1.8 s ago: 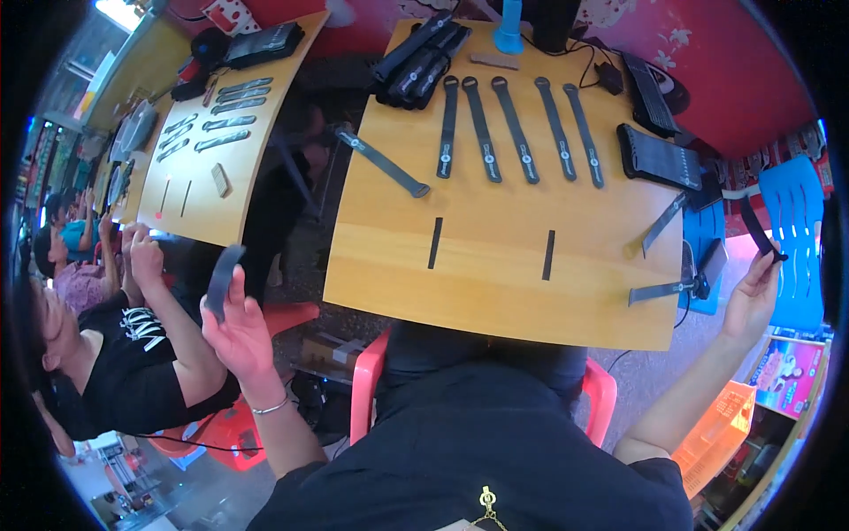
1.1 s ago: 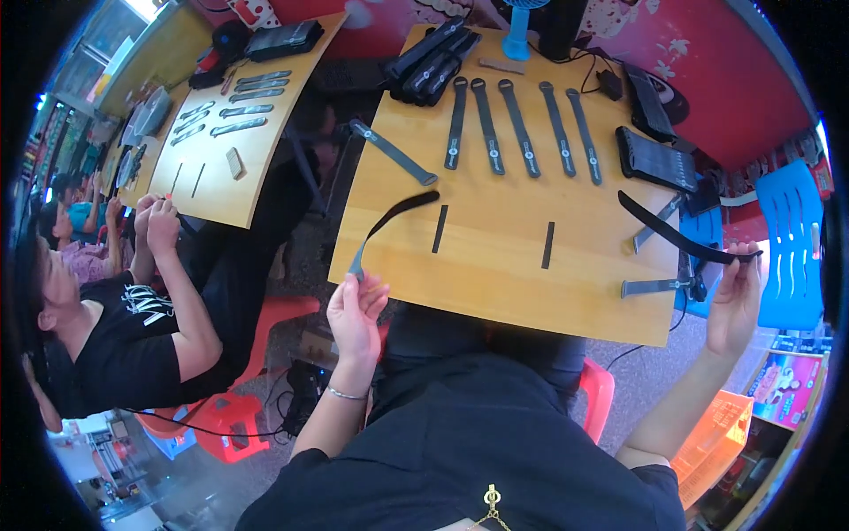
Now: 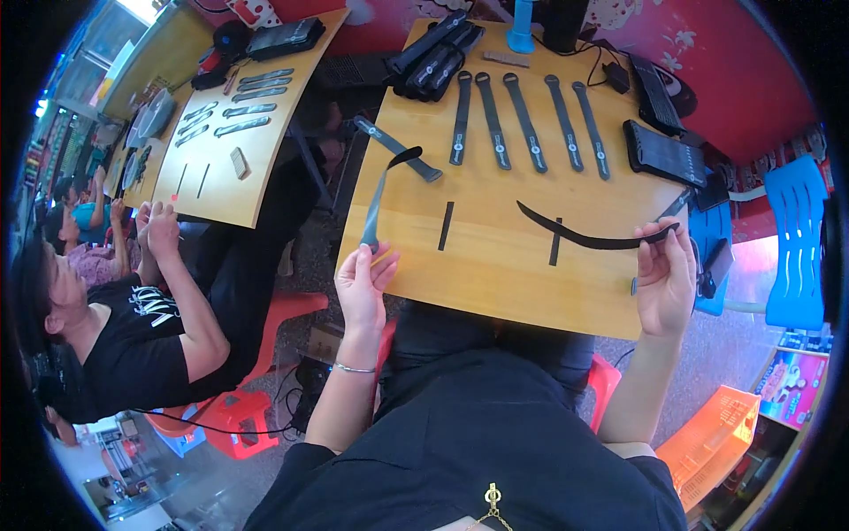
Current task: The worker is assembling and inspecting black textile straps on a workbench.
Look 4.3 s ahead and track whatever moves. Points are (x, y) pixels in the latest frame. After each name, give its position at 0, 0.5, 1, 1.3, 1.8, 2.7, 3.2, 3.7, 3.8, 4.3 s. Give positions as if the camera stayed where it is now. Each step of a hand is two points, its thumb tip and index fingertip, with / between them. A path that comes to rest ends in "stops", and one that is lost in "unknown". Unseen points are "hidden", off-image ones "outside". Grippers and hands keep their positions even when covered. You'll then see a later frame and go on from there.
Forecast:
black hook-and-loop strap with white logo: (381, 186) (390, 199) (314, 181) (312, 183) (366, 187) (381, 210) (392, 167) stops
black hook-and-loop strap with white logo: (590, 242) (517, 279) (469, 231) (473, 243) (477, 257) (496, 261) (564, 291) (564, 265) (563, 253) (503, 259)
black hook-and-loop strap with white logo: (395, 147) (395, 147) (388, 155) (391, 155) (400, 147) (413, 144) stops
left hand: (366, 244)/(378, 240) (373, 243)/(380, 235) (296, 235)/(302, 220) (300, 231)/(302, 212) (369, 222)/(376, 213) (396, 222)/(373, 199) (419, 189)/(400, 154) (535, 301)/(546, 290) (540, 292)/(547, 283) (485, 229)/(492, 216)
right hand: (679, 232)/(669, 217) (479, 209)/(462, 204) (423, 177)/(410, 181) (423, 179)/(413, 179) (425, 193)/(417, 173) (459, 192)/(438, 181) (589, 216)/(551, 211) (617, 212)/(596, 185) (587, 225)/(570, 200) (529, 280)/(520, 281)

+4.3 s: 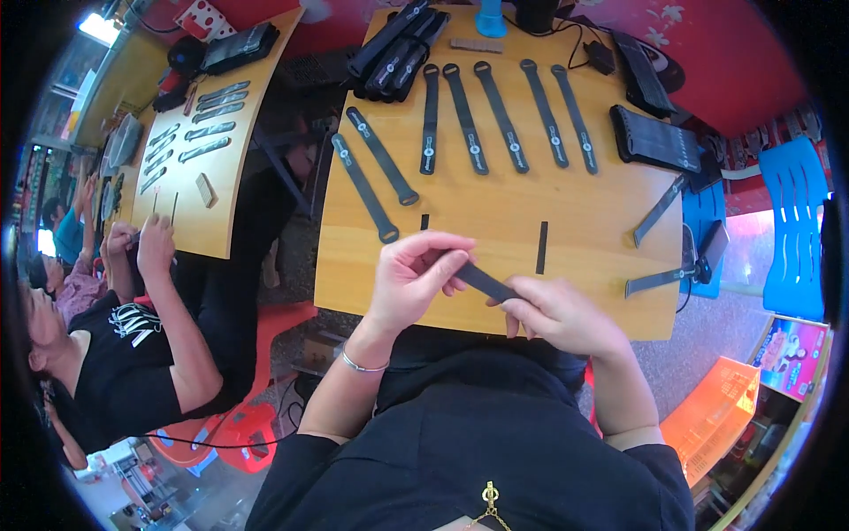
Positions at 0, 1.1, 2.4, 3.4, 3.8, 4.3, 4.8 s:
black hook-and-loop strap with white logo: (486, 283) (487, 222) stops
left hand: (463, 254)/(471, 238) (419, 219)/(417, 209) (414, 213)/(414, 200) stops
right hand: (515, 302)/(505, 301) (566, 218)/(563, 209) (561, 222)/(558, 215) (557, 223)/(556, 218) stops

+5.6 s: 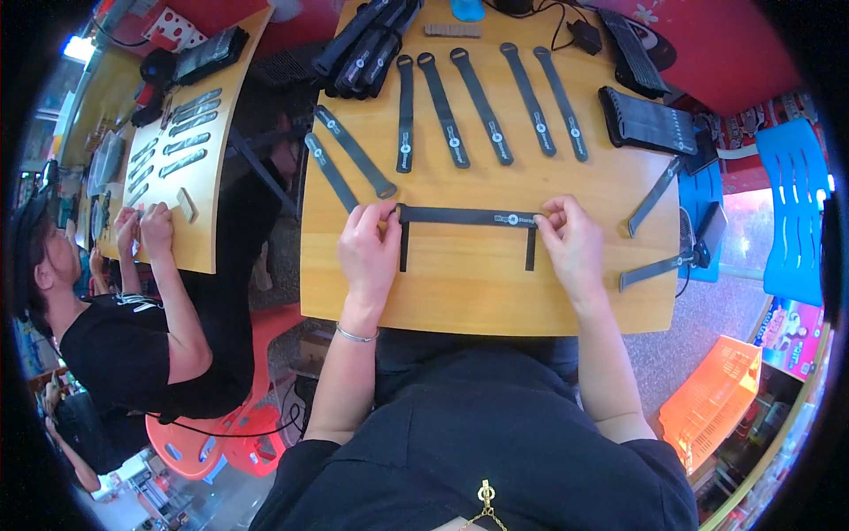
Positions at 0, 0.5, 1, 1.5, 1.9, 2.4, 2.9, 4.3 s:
black hook-and-loop strap with white logo: (653, 269) (653, 269) (653, 269) (653, 269) (653, 269) (632, 257) (595, 281) (470, 228)
left hand: (395, 214)/(393, 205) (390, 215)/(389, 207) (470, 252)/(469, 205) (479, 261)/(477, 208) (477, 255)/(472, 204) (624, 289)/(618, 259) (547, 288)/(551, 274) (394, 219)/(390, 217)
right hand: (544, 218)/(555, 208) (547, 218)/(556, 208) (479, 269)/(490, 216) (514, 259)/(536, 211) (524, 257)/(539, 215) (692, 243)/(705, 236) (667, 277)/(667, 269) (551, 227)/(558, 223)

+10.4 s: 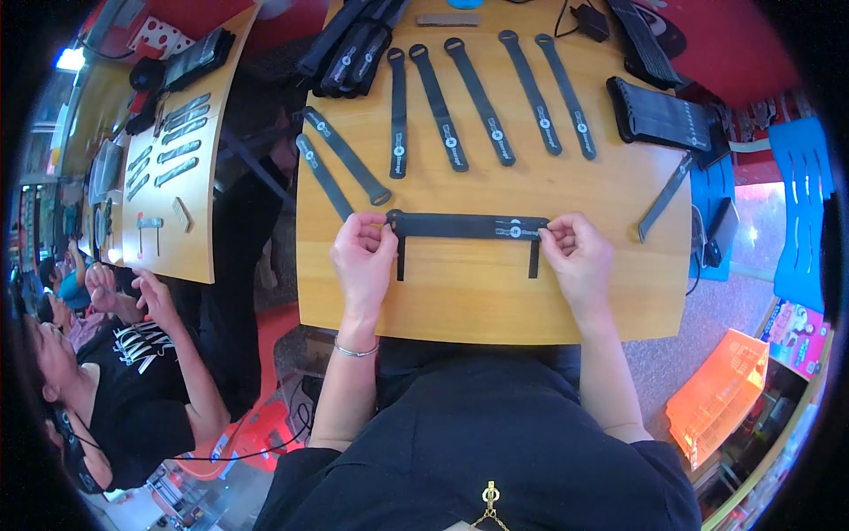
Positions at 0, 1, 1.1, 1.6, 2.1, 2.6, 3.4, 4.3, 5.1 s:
black hook-and-loop strap with white logo: (665, 195) (665, 195) (665, 195) (665, 195) (665, 195) (672, 190) (503, 321) (469, 239) (466, 240)
left hand: (393, 225)/(388, 218) (437, 255)/(438, 225) (458, 266)/(456, 226) (448, 280)/(448, 230) (450, 277)/(432, 214) (485, 292)/(487, 241) (465, 306)/(473, 296) (392, 240)/(391, 232) (392, 234)/(388, 230)
right hand: (548, 229)/(558, 227) (490, 272)/(494, 228) (467, 290)/(472, 231) (504, 295)/(520, 232) (511, 285)/(527, 224) (641, 222)/(644, 195) (539, 322)/(538, 309) (558, 248)/(560, 240) (558, 242)/(562, 233)

